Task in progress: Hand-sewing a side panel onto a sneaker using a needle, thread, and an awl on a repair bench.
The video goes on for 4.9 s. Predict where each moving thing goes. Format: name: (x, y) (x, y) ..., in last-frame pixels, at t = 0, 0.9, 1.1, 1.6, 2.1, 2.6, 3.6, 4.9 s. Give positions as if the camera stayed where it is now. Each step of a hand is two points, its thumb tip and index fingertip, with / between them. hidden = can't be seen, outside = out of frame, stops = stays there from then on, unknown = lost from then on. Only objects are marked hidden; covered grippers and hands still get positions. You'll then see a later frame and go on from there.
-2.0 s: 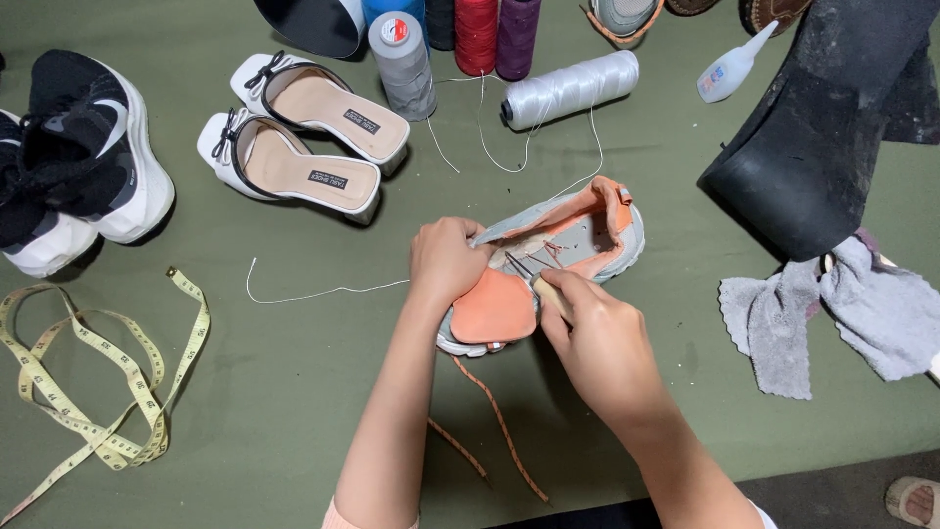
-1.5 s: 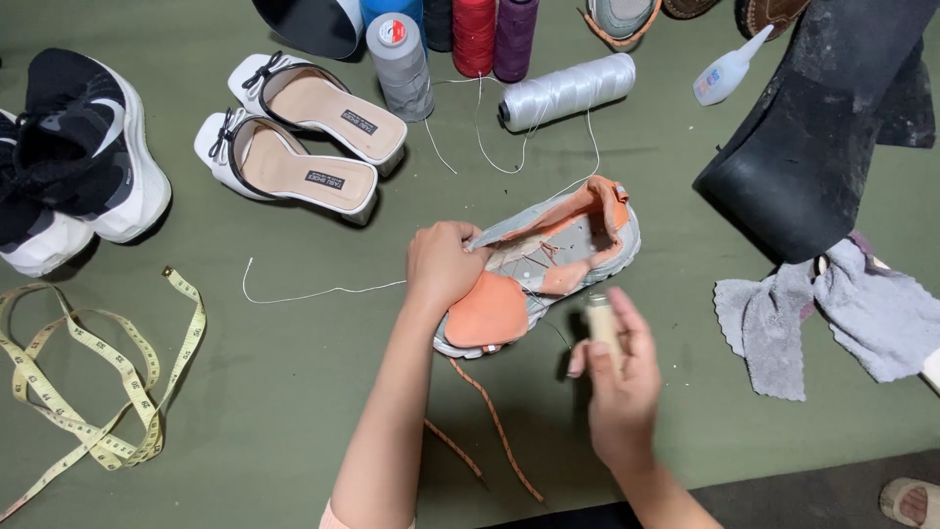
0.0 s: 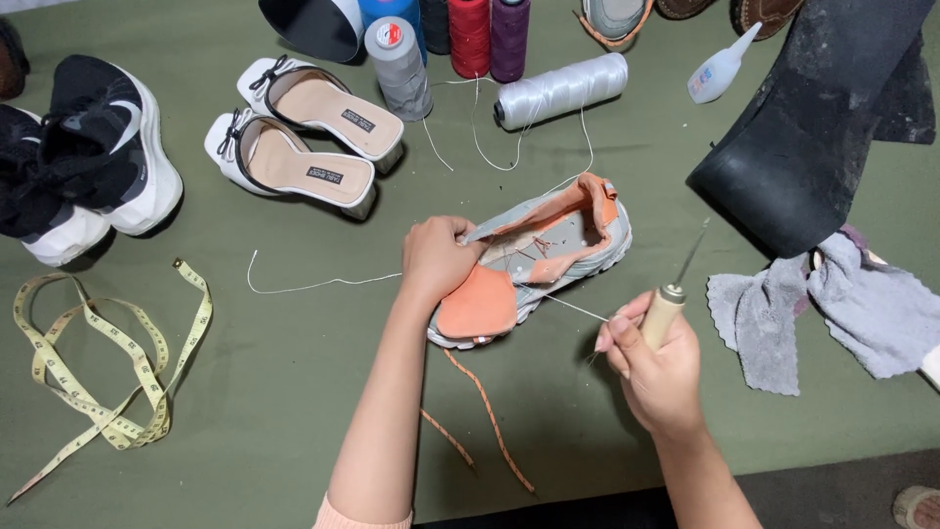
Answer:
grey and orange sneaker: (526, 259) (526, 263) (527, 261) (528, 265) (528, 266) (529, 266) (563, 316) (526, 254)
wooden-handled awl: (668, 301) (528, 283) (518, 283) (523, 283) (524, 287) (525, 303) hidden hidden
length of white thread: (573, 307) (336, 280) stops
left hand: (477, 247)/(480, 249) (468, 251)/(478, 256) (468, 251)/(480, 253) (469, 251)/(480, 255) (469, 254)/(482, 255) (478, 265)/(479, 256) (503, 328)/(515, 322) (452, 269)/(480, 256)
right hand: (615, 316)/(622, 311) (544, 307)/(532, 286) (532, 295)/(525, 283) (533, 298)/(529, 279) (529, 301)/(526, 282) (521, 311)/(525, 291) (551, 362)/(542, 356) (518, 285)/(510, 278)

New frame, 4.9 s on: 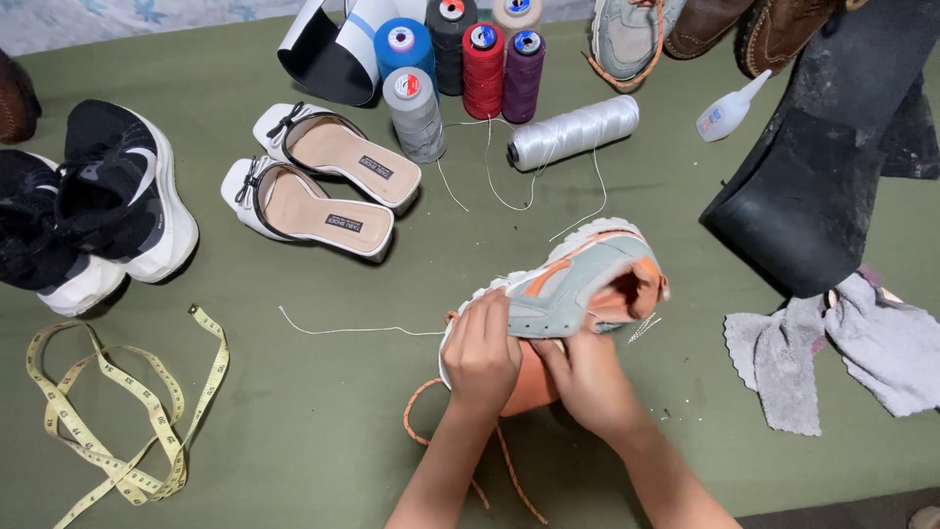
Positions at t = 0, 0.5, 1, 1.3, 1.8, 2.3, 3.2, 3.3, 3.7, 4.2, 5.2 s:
grey and orange sneaker: (549, 300) (544, 292) (553, 302) (605, 343) (605, 343) (607, 338) (572, 310) (572, 314) (584, 324) stops
wooden-handled awl: hidden hidden hidden hidden (630, 385) (620, 383) (599, 360) (597, 357) (588, 347) (608, 352) hidden
length of white thread: (385, 328) (385, 328) (385, 328) (385, 328) (403, 328) (423, 317) (424, 304) (427, 304) (432, 309) stops
left hand: (478, 319)/(505, 305) (489, 304)/(500, 297) (497, 315)/(512, 305) (568, 368)/(568, 354) (546, 327)/(553, 323) (541, 337)/(545, 345) (524, 298)/(527, 302) (526, 296)/(525, 306) (539, 295)/(536, 302) (546, 295)/(542, 302) (538, 317)/(540, 304)
right hand: (541, 330)/(531, 321) (516, 318)/(517, 288) (540, 331)/(528, 326) (605, 373)/(603, 379) (602, 373)/(608, 392) (595, 366)/(594, 378) (550, 345)/(554, 345) (559, 347)/(560, 347) (586, 348)/(588, 351) (607, 369)/(589, 359) (597, 352)/(597, 336)

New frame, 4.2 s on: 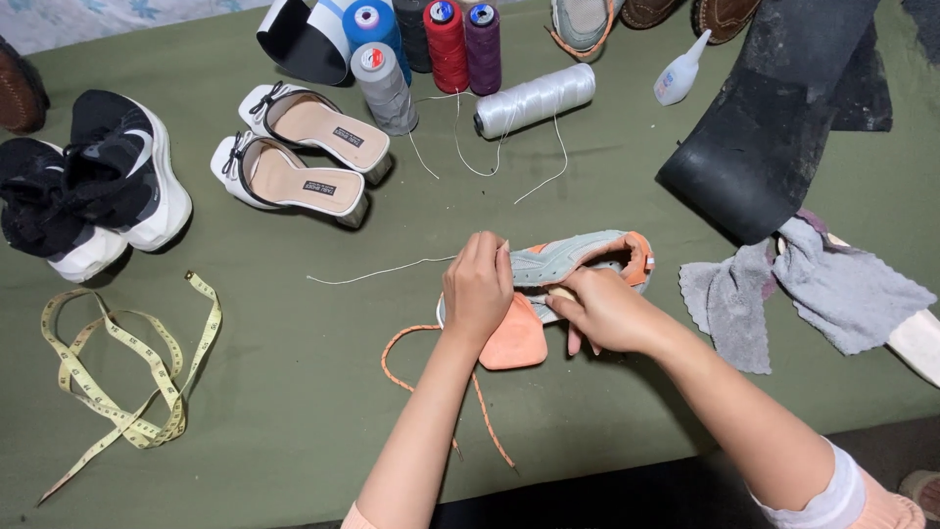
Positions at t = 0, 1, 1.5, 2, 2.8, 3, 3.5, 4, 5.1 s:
wooden-handled awl: (557, 294) hidden hidden hidden hidden hidden (577, 305) (706, 346) (705, 353)
length of white thread: (408, 264) (411, 270) (408, 273) (408, 273) (408, 269) (409, 270) (552, 294) (581, 277) (419, 263)
left hand: (503, 248)/(500, 255) (500, 272)/(500, 258) (498, 266)/(497, 254) (496, 269)/(497, 253) (502, 273)/(498, 255) (503, 274)/(497, 257) (504, 274)/(489, 253) (484, 259)/(468, 248) (514, 274)/(513, 280)
right hand: (554, 308)/(542, 303) (550, 298)/(550, 283) (552, 290)/(551, 290) (565, 306)/(547, 284) (565, 312)/(558, 297) (564, 312)/(562, 298) (588, 330)/(579, 302) (702, 355)/(714, 330) (554, 280)/(556, 291)

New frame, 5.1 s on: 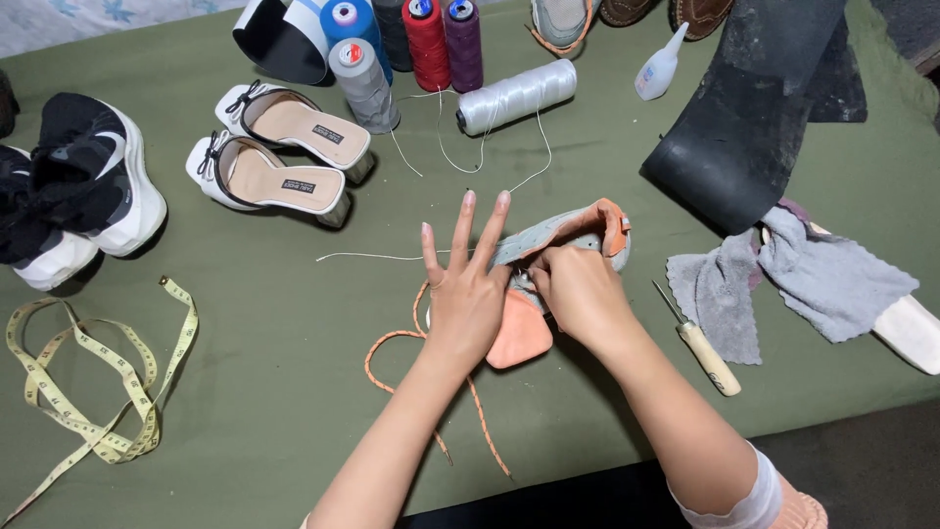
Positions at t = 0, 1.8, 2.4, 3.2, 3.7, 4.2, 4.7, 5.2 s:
grey and orange sneaker: (532, 264) (527, 276) (527, 276) (527, 276) (524, 273) (524, 274) (522, 277) (525, 286)
length of white thread: (404, 259) (438, 257) (363, 258) (462, 235) (431, 198) (434, 201) (434, 212) (424, 221)
right hand: (543, 274)/(546, 285) (558, 333)/(548, 345) (524, 317)/(527, 314) (516, 314)/(527, 320) (508, 337)/(510, 354) (501, 341)/(501, 353) (526, 338)/(525, 349) (526, 334)/(530, 299)

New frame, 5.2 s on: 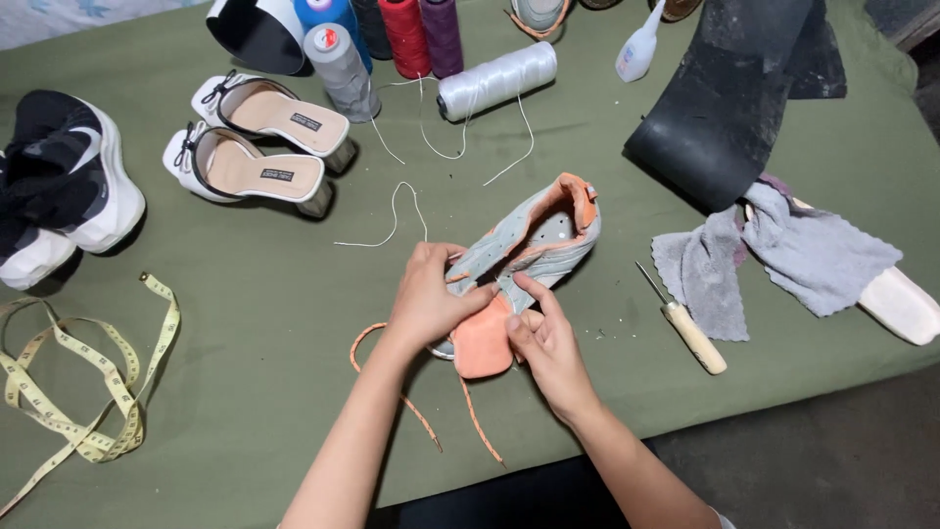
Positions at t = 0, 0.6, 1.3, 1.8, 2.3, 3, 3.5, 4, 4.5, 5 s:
grey and orange sneaker: (511, 267) (509, 259) (519, 262) (520, 264) (510, 276) (540, 264) (513, 271) stops
wooden-handled awl: (683, 320) (683, 320) (683, 320) (683, 320) (683, 320) (683, 320) (683, 320) (673, 313) (619, 349) (562, 342)
length of white thread: (402, 185) (402, 185) (402, 185) (413, 186) (307, 329) (513, 266) (533, 353) (545, 369) (545, 369) (470, 266)
left hand: (493, 294)/(465, 259) (484, 296)/(475, 265) (495, 275)/(464, 272) (465, 263)/(458, 281) (240, 348)/(206, 329) (529, 338)/(485, 254) (365, 283)/(377, 285) (482, 281)/(461, 240) (468, 275)/(473, 267) (433, 319)/(435, 313)
right hand: (512, 314)/(517, 281) (524, 289)/(513, 323) (519, 304)/(529, 334) (520, 312)/(532, 340) (519, 295)/(534, 330) (520, 272)/(532, 321) (543, 414)/(520, 388) (658, 309)/(675, 273) (604, 343)/(591, 313) (559, 346)/(549, 307)

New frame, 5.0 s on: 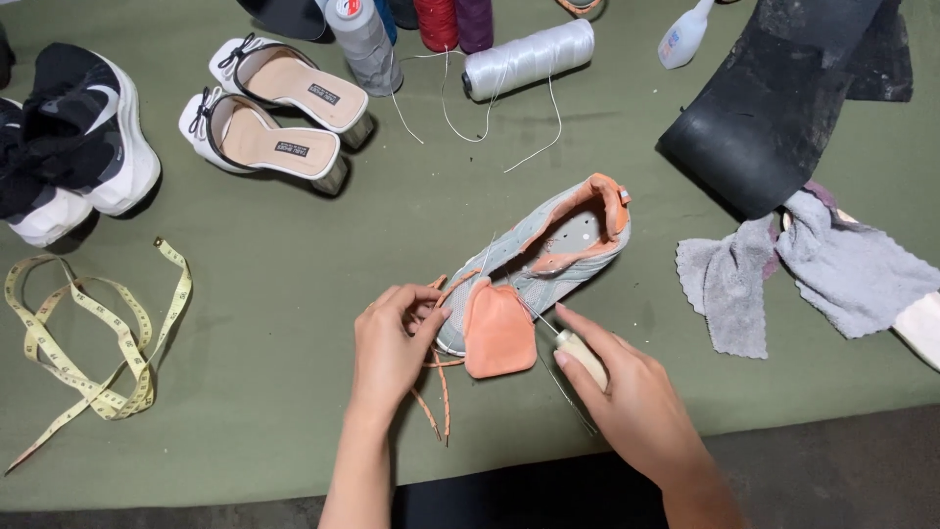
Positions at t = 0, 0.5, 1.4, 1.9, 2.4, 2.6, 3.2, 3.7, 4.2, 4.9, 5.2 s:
wooden-handled awl: (571, 347) (567, 344) (537, 314) (519, 305) (508, 296) (506, 296) (508, 300) (512, 300) (507, 297) hidden hidden
length of white thread: (483, 259) (489, 247) (345, 270) stops
left hand: (441, 311)/(443, 306) (492, 270)/(474, 265) (494, 280)/(480, 247) (472, 258)/(472, 256) (463, 257)/(470, 254) (465, 257)/(470, 255) (467, 258)/(468, 256) (468, 259)/(469, 256) (469, 260)/(468, 257) (472, 273)/(467, 251) (586, 495)/(570, 499)
right hand: (568, 355)/(562, 311) (559, 361)/(559, 318) (537, 330)/(530, 293) (526, 315)/(514, 295) (524, 315)/(507, 290) (523, 313)/(506, 289) (519, 320)/(506, 294) stops

